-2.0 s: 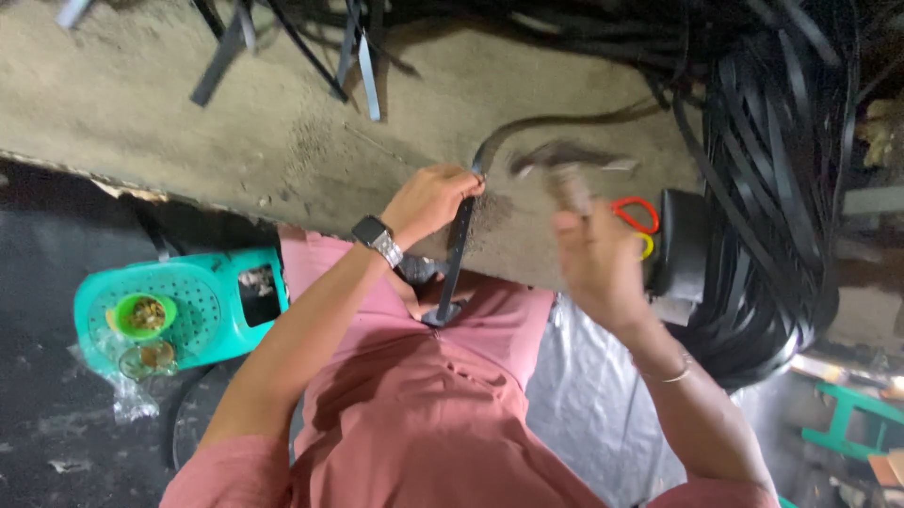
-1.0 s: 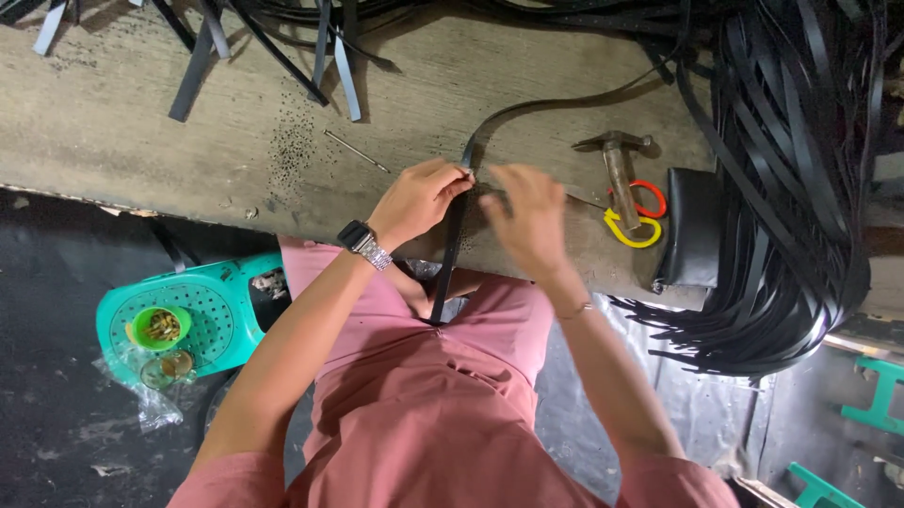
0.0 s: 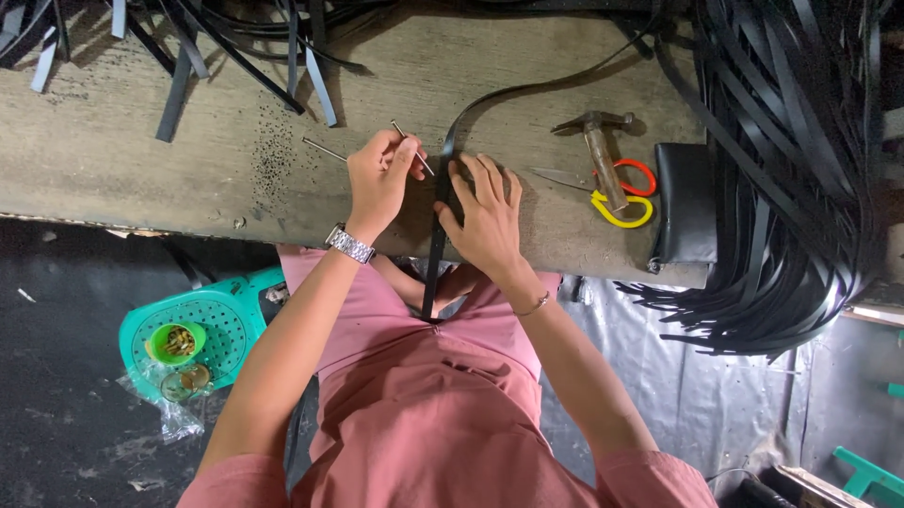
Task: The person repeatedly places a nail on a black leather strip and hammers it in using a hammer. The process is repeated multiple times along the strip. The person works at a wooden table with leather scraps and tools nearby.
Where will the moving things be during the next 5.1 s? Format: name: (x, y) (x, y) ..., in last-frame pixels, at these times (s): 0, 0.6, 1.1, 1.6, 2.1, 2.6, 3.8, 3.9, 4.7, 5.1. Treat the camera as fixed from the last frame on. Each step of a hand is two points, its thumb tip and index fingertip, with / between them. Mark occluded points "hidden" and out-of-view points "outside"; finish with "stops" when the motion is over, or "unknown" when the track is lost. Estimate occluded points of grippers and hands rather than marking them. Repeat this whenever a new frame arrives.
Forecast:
thin metal nail punch: (412, 148) (429, 165) (443, 172) (446, 176) (454, 183) (410, 156) (417, 185) (424, 198) stops
long black leather strip: (449, 144) (446, 150) (467, 153) (421, 123) (466, 142) (436, 141) (452, 151) (452, 153) (445, 151) (441, 148)
left hand: (410, 139)/(416, 148) (430, 162)/(437, 170) (446, 179)/(440, 187) (451, 187)/(446, 192) (452, 190)/(454, 191) (412, 161)/(424, 165) (415, 178)/(424, 183) (424, 190)/(432, 195) stops
right hand: (439, 203)/(453, 174) (441, 225)/(449, 190) (496, 104)/(508, 130) (421, 122)/(423, 126) (477, 145)/(482, 127) (448, 176)/(450, 156) (432, 259)/(447, 188) (431, 261)/(446, 186) (430, 249)/(443, 178) (432, 236)/(439, 166)

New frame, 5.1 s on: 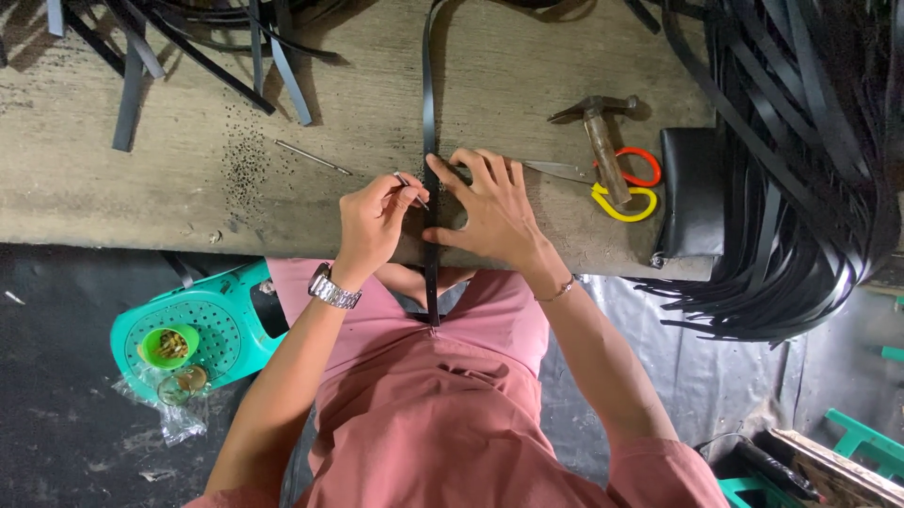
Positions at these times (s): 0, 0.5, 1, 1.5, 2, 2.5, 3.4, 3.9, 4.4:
claw hammer with wooden handle: (600, 140) (600, 140) (600, 140) (603, 132) (489, 234) (503, 236) (568, 209) (668, 265) (567, 191)
thin metal nail punch: (412, 192) (419, 196) (427, 196) (437, 202) (442, 201) (444, 201) (445, 209) (455, 213) (448, 216)
long black leather strip: (429, 137) (430, 132) (431, 140) (430, 144) (434, 150) (435, 148) (428, 159) stops
left hand: (414, 185)/(422, 187) (428, 198)/(431, 197) (435, 199)/(437, 206) (436, 204)/(441, 212) (431, 204)/(436, 220) (429, 208)/(439, 224) (431, 215)/(435, 231) (438, 222)/(440, 235) (445, 226)/(441, 229)
right hand: (424, 232)/(428, 158) (425, 238)/(428, 160) (431, 231)/(440, 157) (595, 150)/(617, 135) (493, 253)/(506, 223) (505, 253)/(520, 212) (531, 243)/(550, 233) (618, 265)/(602, 245) (553, 211)/(576, 206)

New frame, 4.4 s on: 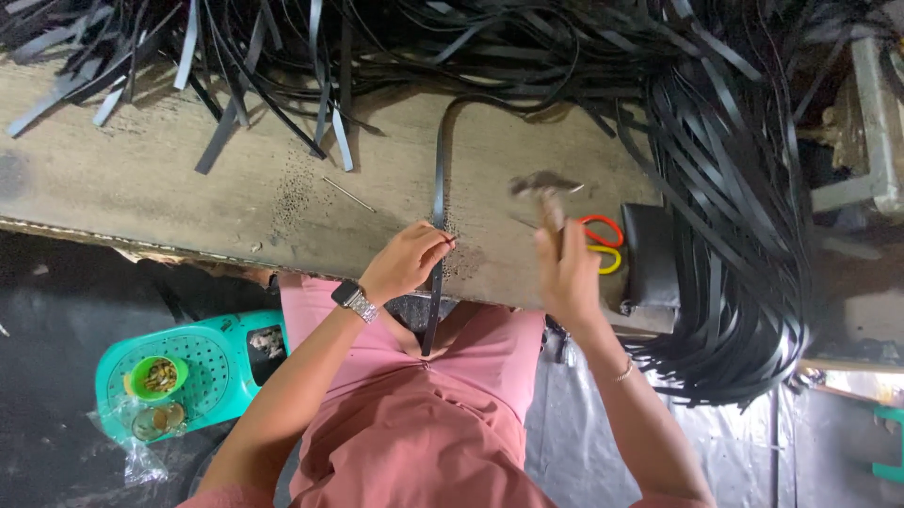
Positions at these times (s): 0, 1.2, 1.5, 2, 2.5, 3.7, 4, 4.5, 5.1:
claw hammer with wooden handle: (549, 209) (559, 189) (559, 189) (559, 189) (559, 189) (561, 192) (514, 192) (514, 210) (486, 222)
thin metal nail punch: (451, 238) (427, 190) (428, 209) (429, 210) (430, 209) (444, 218) (447, 219) stops
left hand: (447, 246)/(443, 251) (430, 180)/(433, 188) (432, 205)/(435, 210) (432, 207)/(437, 213) (434, 209)/(437, 210) (449, 223)/(444, 227) stops
right hand: (539, 234)/(557, 235) (433, 254)/(445, 220) (432, 253)/(443, 223) (434, 258)/(444, 225) (434, 256)/(443, 225) (554, 214)/(573, 210) (519, 221)/(529, 221) (499, 236)/(511, 234) (481, 253)/(502, 255)

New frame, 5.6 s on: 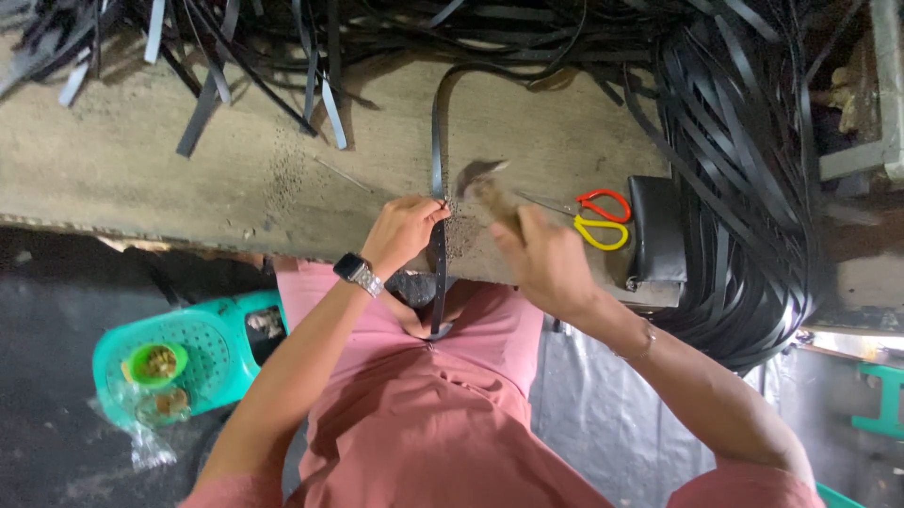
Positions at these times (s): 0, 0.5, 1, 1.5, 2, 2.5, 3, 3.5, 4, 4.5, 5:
claw hammer with wooden handle: (496, 200) (537, 167) (572, 140) (567, 161) (567, 161) (567, 161) (567, 161) (565, 161) (555, 189) (551, 196) (538, 193)
thin metal nail punch: (444, 205) (445, 205) (443, 204) (448, 200) (411, 137) (425, 179) (429, 183) (445, 190) (452, 195) stops
left hand: (445, 210)/(440, 212) (448, 213)/(442, 217) (444, 212)/(443, 212) (452, 207)/(447, 206) (409, 128)/(417, 145) (433, 179)/(434, 183) (438, 187)/(438, 190) (440, 193)/(443, 204) (441, 197)/(448, 205) (440, 193)/(444, 208) (439, 192)/(441, 208)
right hand: (494, 227)/(523, 236) (526, 209)/(541, 230) (557, 171)/(579, 181) (456, 218)/(458, 194) (433, 231)/(445, 197) (434, 230)/(444, 194) (434, 232)/(446, 197) (554, 183)/(577, 167) (544, 220)/(554, 221) (534, 229)/(538, 227) (539, 213)/(531, 227)

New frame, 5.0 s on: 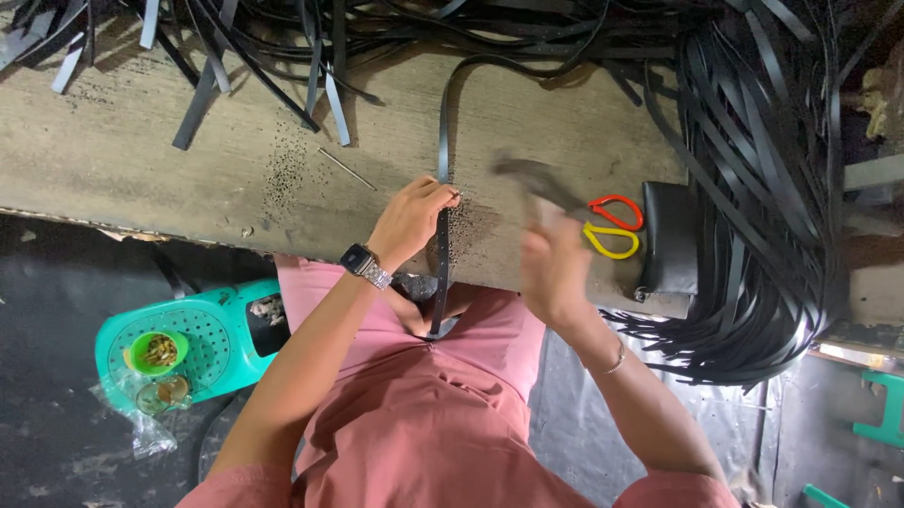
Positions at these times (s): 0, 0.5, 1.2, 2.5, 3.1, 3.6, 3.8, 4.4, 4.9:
claw hammer with wooden handle: (544, 205) (515, 198) (505, 196) (564, 163) stops
thin metal nail punch: (456, 193) (452, 189) (448, 187) (452, 194) (405, 138) (428, 166) (429, 166) (435, 167) (447, 173)
left hand: (442, 194)/(443, 211) (445, 193)/(439, 211) (444, 197)/(448, 205) (459, 198)/(453, 204) (399, 126)/(410, 137) (428, 158)/(435, 162) (432, 160)/(438, 164) (443, 171)/(441, 177) (441, 178)/(446, 186)
right hand: (545, 224)/(535, 237) (508, 233)/(517, 235) (509, 240)/(533, 255) (440, 223)/(457, 175) (433, 218)/(448, 172) (439, 217)/(447, 183) (439, 217)/(448, 185) (439, 219)/(452, 189) (552, 185)/(577, 168)

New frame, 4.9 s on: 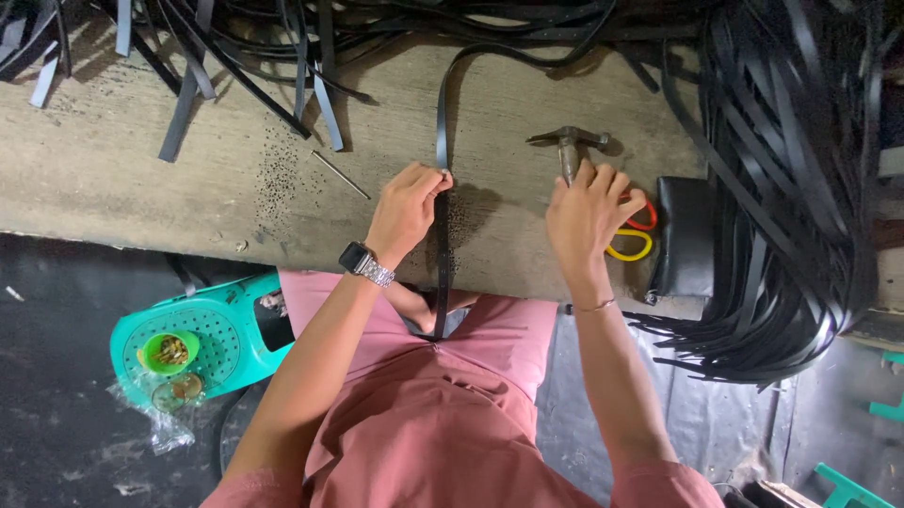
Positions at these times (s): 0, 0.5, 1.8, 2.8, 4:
claw hammer with wooden handle: (571, 161) (562, 169) (560, 146) (583, 135) (561, 140)
thin metal nail punch: (445, 174) (450, 176) (452, 173) (450, 176) (420, 134)
long black leather strip: (442, 145) (440, 147) (442, 143) (442, 148) (440, 126)
left hand: (438, 178)/(444, 187) (437, 179)/(441, 196) (444, 183)/(450, 189) (450, 186)/(447, 189) (429, 134)/(432, 138)
right hand: (558, 180)/(585, 162) (541, 207)/(561, 193) (537, 194)/(552, 190) (574, 158)/(600, 140) (435, 196)/(446, 161)

